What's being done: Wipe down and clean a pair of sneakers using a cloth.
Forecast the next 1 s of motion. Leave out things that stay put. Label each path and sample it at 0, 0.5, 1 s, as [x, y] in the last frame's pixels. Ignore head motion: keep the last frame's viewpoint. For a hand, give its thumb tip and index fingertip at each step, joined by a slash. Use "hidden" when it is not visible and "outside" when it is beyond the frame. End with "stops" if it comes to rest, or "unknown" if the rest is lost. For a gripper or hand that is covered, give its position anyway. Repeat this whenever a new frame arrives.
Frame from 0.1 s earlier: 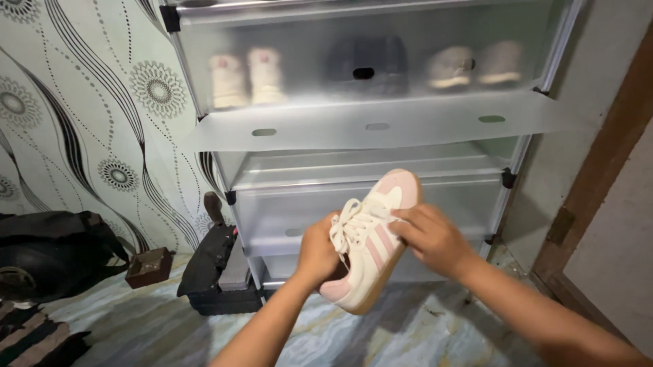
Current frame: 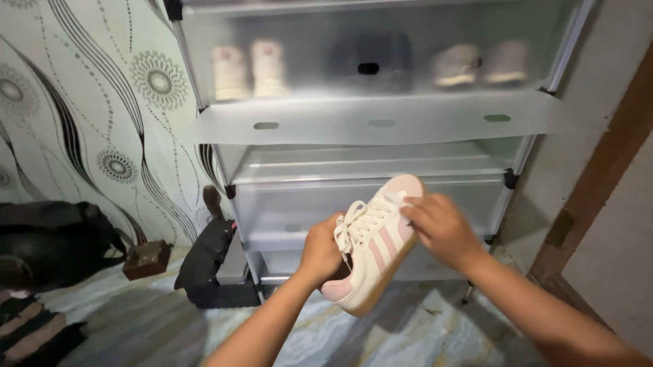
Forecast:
white and pink sneaker: [373, 245] [354, 225] [356, 233]
small white cloth: [399, 202] [349, 275] [357, 241]
left hand: [351, 231]/[354, 221] [325, 227]/[332, 221] [326, 229]/[331, 228]
right hand: [414, 226]/[404, 210] [366, 282]/[357, 268] [376, 265]/[366, 251]

